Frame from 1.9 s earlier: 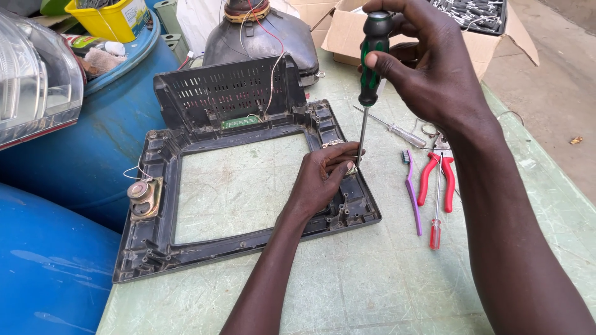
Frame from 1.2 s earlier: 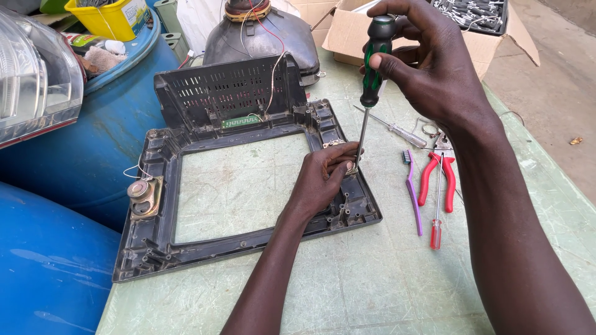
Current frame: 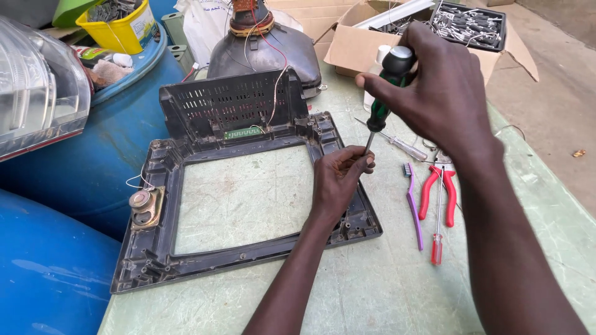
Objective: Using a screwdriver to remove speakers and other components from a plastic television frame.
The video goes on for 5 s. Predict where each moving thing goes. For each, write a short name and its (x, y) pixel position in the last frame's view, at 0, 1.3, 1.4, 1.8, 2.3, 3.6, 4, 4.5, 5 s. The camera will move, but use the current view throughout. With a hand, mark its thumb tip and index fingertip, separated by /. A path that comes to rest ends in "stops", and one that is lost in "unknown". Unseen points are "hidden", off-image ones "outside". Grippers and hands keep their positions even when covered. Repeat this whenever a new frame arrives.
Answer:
right hand: (360, 81)/(400, 69) (352, 79)/(398, 65) (367, 89)/(360, 36) (364, 95)/(354, 55) (365, 80)/(354, 54) (367, 80)/(371, 52) (376, 73)/(369, 46) (375, 79)/(389, 51) (371, 80)/(385, 54)

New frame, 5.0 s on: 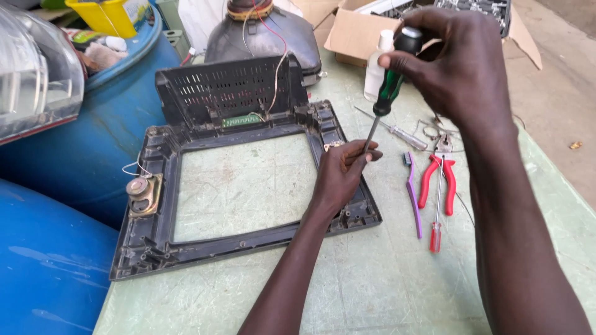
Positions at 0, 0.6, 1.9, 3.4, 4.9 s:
green and black screwdriver: (383, 105) (376, 106) (375, 109) (377, 103) (403, 73)
left hand: (371, 154)/(377, 143) (372, 154)/(376, 140) (368, 153)/(376, 144) (344, 164)/(344, 142) (328, 180)/(336, 169)
right hand: (376, 64)/(391, 37) (374, 63)/(376, 37) (369, 55)/(373, 36) (372, 66)/(372, 39) (418, 36)/outside

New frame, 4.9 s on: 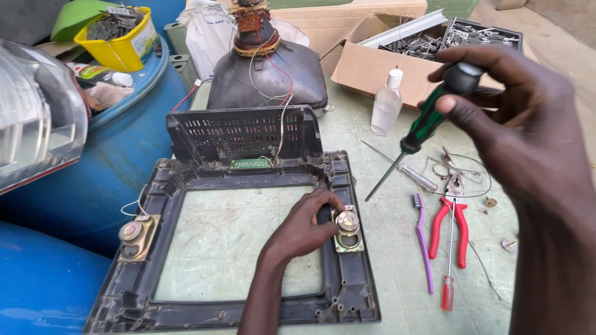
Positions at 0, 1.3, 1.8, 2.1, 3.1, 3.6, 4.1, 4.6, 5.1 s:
green and black screwdriver: (414, 139) (377, 156) (375, 157) (374, 158) (364, 160) (356, 158) (340, 166) stops
left hand: (334, 227)/(342, 215) (349, 205)/(361, 190) (351, 206)/(363, 189) (351, 207)/(363, 190) (353, 207)/(363, 191) (347, 196)/(353, 181) (338, 205)/(344, 195) stops
right hand: (431, 104)/(438, 56) (387, 125)/(372, 93) (382, 127)/(370, 96) (382, 126)/(370, 97) (356, 125)/(359, 101) (352, 127)/(354, 84) (343, 129)/(341, 97) stops

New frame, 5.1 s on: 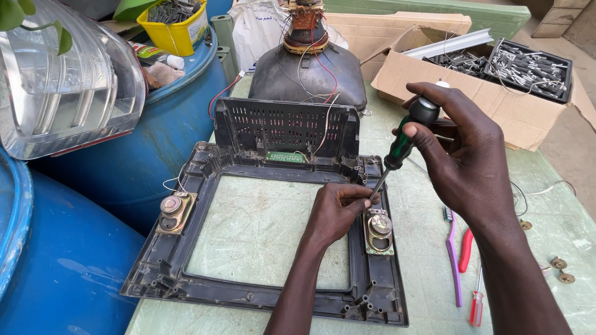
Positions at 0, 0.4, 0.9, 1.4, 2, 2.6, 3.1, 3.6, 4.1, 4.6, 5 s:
green and black screwdriver: (395, 158) (394, 159) (390, 159) (393, 155) (449, 181) (455, 162) (412, 173) (405, 172) (398, 174) (391, 179) (393, 179)
left hand: (371, 202)/(379, 194) (372, 202)/(380, 195) (372, 203)/(378, 195) (372, 202)/(377, 193) outside/(367, 242) (394, 300)/(376, 229) (393, 210)/(394, 199) (390, 207)/(393, 197) (392, 209)/(395, 199) (387, 209)/(394, 205) (385, 209)/(392, 204)
right hand: (404, 123)/(407, 89) (403, 124)/(406, 92) (402, 132)/(395, 96) (403, 124)/(401, 86) (486, 149)/(498, 90) (484, 121)/(496, 63) (425, 138)/(423, 92) (416, 141)/(412, 96) (417, 150)/(399, 107) (398, 152)/(385, 116) (400, 152)/(388, 112)

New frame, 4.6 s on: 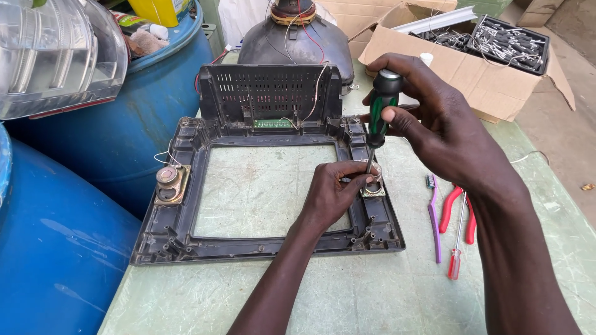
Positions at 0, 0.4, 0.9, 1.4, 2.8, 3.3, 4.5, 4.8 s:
green and black screwdriver: (376, 135) (379, 135) (380, 134) (448, 133) (448, 130) (450, 129) (384, 184) (376, 207)
left hand: (373, 175)/(380, 172) (372, 175)/(378, 172) (373, 174)/(378, 167) (403, 174)/(405, 159) (400, 174)/(406, 169) (400, 174)/(405, 170) (370, 186)/(367, 163) (368, 183)/(362, 160)
right hand: (383, 108)/(370, 73) (385, 108)/(373, 69) (380, 108)/(370, 67) (452, 105)/(458, 59) (424, 118)/(446, 72) (422, 122)/(450, 71) (385, 166)/(397, 144) (386, 160)/(400, 142)

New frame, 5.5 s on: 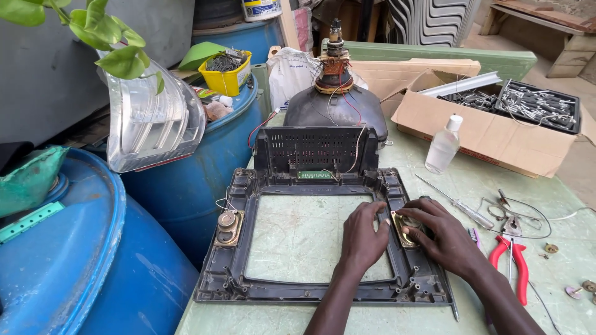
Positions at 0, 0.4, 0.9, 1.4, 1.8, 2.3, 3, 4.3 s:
black plastic television frame: (317, 218) (317, 218) (310, 223) (320, 235) (304, 246) (292, 242) (336, 222) (306, 195)
left hand: (385, 221)/(384, 203) (393, 230)/(389, 210) (344, 325)/(351, 299) (301, 282)/(310, 266) (254, 284)/(267, 267) (213, 286)/(234, 268) (229, 194)/(257, 186) (172, 167)/(187, 168)
right hand: (402, 230)/(395, 213) (401, 229)/(396, 217) (402, 239)/(398, 225) (418, 256)/(417, 242) (407, 303)/(413, 298) (405, 334)/(408, 324) (479, 217)/(445, 213) (372, 294)/outside

